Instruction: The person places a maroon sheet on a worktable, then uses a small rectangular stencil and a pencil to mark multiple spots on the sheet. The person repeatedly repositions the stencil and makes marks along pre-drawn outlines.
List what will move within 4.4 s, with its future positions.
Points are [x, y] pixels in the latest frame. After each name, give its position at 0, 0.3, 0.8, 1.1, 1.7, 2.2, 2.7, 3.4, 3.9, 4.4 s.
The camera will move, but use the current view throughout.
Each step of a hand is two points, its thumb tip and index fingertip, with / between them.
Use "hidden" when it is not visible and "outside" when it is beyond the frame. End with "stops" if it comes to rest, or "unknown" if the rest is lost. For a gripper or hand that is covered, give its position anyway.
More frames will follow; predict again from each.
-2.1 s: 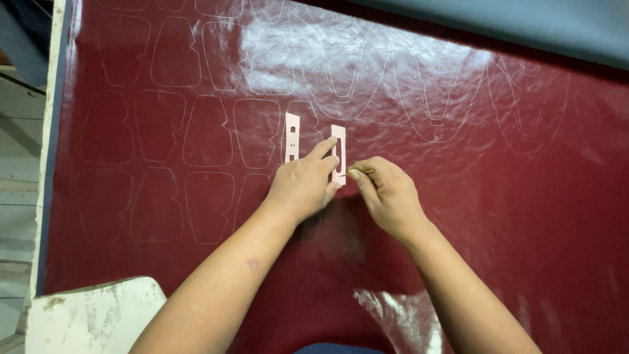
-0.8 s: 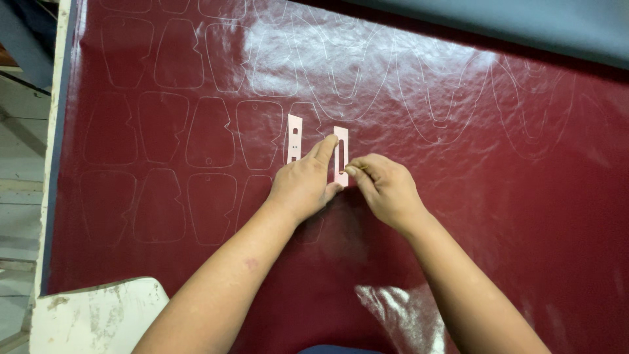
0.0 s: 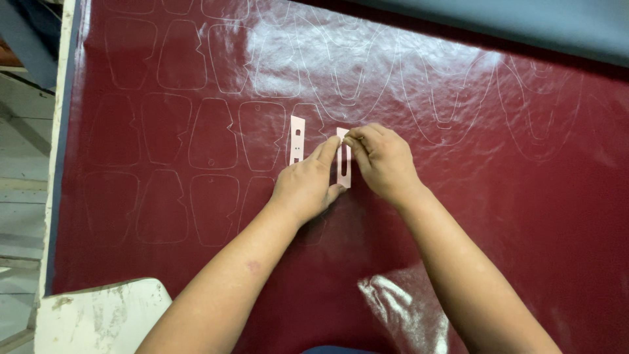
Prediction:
pink stencil with long slot: [344, 158] [343, 158] [362, 158] stops
thin marking pencil: [356, 140] [382, 144] [385, 180] hidden hidden hidden hidden hidden hidden [391, 145]
left hand: [342, 190]/[333, 137] [342, 191]/[336, 139] [361, 191]/[353, 139] [361, 192]/[353, 139] [348, 177]/[354, 147] [357, 188]/[355, 160] [356, 188]/[356, 159] [347, 181]/[356, 159] [356, 190]/[356, 159] [355, 187]/[356, 161]
right hand: [350, 140]/[352, 136] [382, 156]/[378, 143] [369, 186]/[372, 165] [367, 187]/[370, 165] [366, 189]/[368, 165] [367, 189]/[368, 165] [366, 188]/[368, 164] [366, 188]/[368, 164] [366, 189]/[367, 165] [390, 154]/[388, 145]

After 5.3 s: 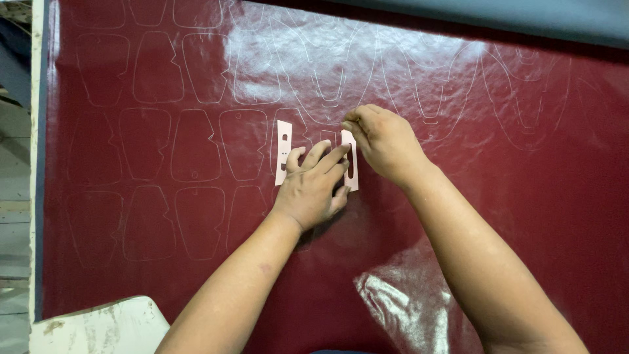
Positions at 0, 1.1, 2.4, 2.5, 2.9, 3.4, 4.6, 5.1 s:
thin marking pencil: [354, 124] [371, 189] [362, 179] [362, 178] [368, 154] [365, 172] [367, 150] [365, 140]
left hand: [347, 190]/[347, 163] [347, 189]/[344, 178] [345, 190]/[345, 176] [349, 191]/[345, 175] [351, 191]/[348, 148] [349, 191]/[346, 147] [349, 193]/[343, 147] [347, 193]/[337, 145]
right hand: [347, 125]/[349, 120] [371, 193]/[372, 187] [357, 184]/[359, 176] [357, 182]/[359, 174] [362, 156]/[366, 150] [362, 175]/[364, 169] [367, 149]/[365, 146] [351, 156]/[354, 132]

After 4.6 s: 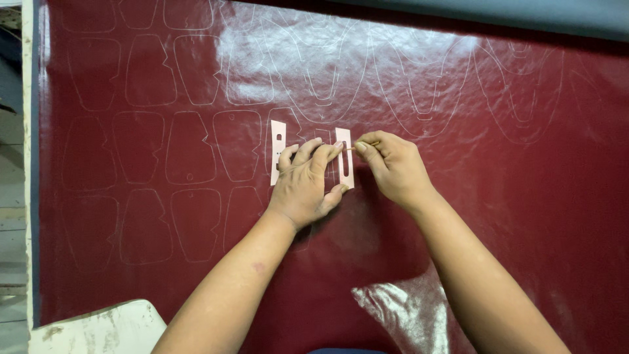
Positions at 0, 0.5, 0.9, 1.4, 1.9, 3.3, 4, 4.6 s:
pink stencil with long slot: [345, 158] [345, 159] [378, 144] [368, 164] stops
thin marking pencil: [362, 147] [360, 137] [414, 154] hidden hidden hidden hidden hidden
left hand: [344, 190]/[338, 144] [343, 190]/[331, 142] [341, 182]/[333, 142] [342, 182]/[336, 145] [347, 184]/[349, 151] [340, 173]/[355, 151] [343, 173]/[357, 152] [345, 173]/[358, 153]
right hand: [361, 146]/[360, 143] [346, 153]/[348, 129] [394, 151]/[405, 147] [377, 198]/[375, 186] [372, 199]/[367, 177] [371, 173]/[372, 153] [372, 175]/[373, 154] [370, 181]/[373, 155]

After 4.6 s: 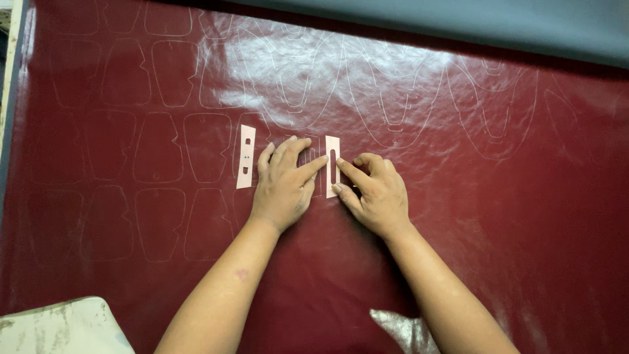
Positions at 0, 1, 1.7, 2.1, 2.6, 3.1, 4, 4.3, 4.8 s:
pink stencil with long slot: [333, 167] [333, 168] [334, 168] [335, 168] [335, 168] [336, 166] [336, 167] [337, 161] [344, 132]
thin marking pencil: hidden hidden hidden hidden hidden [361, 127] [361, 148] [365, 161] [367, 162]
left hand: [313, 179]/[325, 159] [316, 180]/[326, 159] [331, 197]/[332, 166] [328, 190]/[333, 167] [331, 196]/[333, 169] [341, 193]/[333, 159] [332, 193]/[335, 171] [332, 189]/[335, 159] [336, 159]/[342, 128]
right hand: [336, 187]/[339, 162] [337, 187]/[340, 162] [338, 187]/[341, 161] [339, 187]/[342, 162] [341, 189]/[343, 164] [357, 134]/[358, 132] [363, 157]/[360, 142] [361, 164]/[361, 150] [363, 163]/[362, 151]

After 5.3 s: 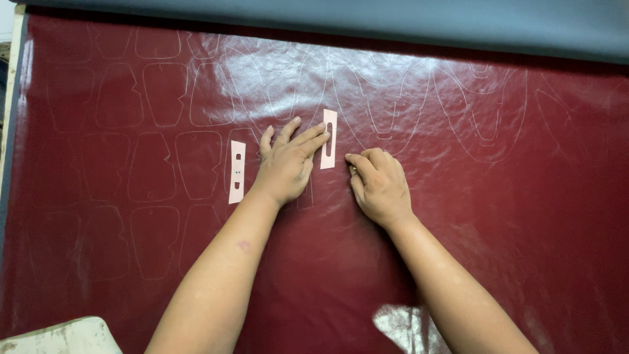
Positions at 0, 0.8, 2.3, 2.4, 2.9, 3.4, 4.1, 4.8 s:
pink stencil with long slot: [329, 139] [334, 164] [325, 178] [326, 179] [325, 179] [327, 177] [326, 176] [330, 179]
thin marking pencil: [354, 170] hidden hidden hidden hidden [353, 158] [320, 159] [337, 144]
left hand: [306, 161]/[328, 135] [334, 192]/[331, 163] [313, 194]/[317, 174] [308, 194]/[317, 174] [322, 202]/[319, 175] [326, 205]/[327, 185] [330, 206]/[326, 169] [323, 201]/[327, 180]
right hand: [352, 169]/[348, 157] [345, 173]/[346, 152] [333, 198]/[334, 166] [333, 198]/[334, 166] [333, 198]/[334, 166] [349, 168]/[346, 153] [316, 164]/[322, 161] [334, 140]/[340, 138]

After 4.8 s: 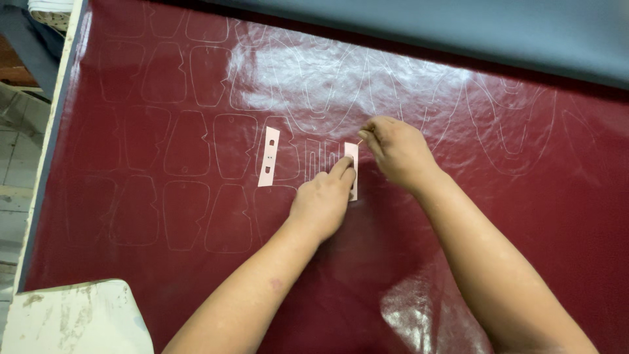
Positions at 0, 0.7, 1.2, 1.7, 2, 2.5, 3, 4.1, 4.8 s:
pink stencil with long slot: [352, 172] [352, 172] [352, 174] [352, 174] [353, 173] [353, 174] [353, 174] [372, 179] [372, 177]
thin marking pencil: [364, 138] [370, 197] [364, 199] [357, 186] [363, 168] [366, 174] [359, 161] hidden hidden
left hand: [343, 192]/[348, 173] [347, 198]/[348, 183] [336, 189]/[349, 185] [346, 205]/[349, 183] [346, 201]/[348, 161] [347, 203]/[346, 157] [347, 202]/[346, 156] [365, 206]/[365, 163] [367, 203]/[363, 158]
right hand: [361, 133]/[366, 132] [371, 199]/[372, 194] [359, 205]/[361, 199] [355, 190]/[357, 185] [360, 169]/[363, 164] [363, 177]/[366, 172] [359, 165]/[364, 163] [384, 210]/[387, 191] [377, 213]/[379, 191]

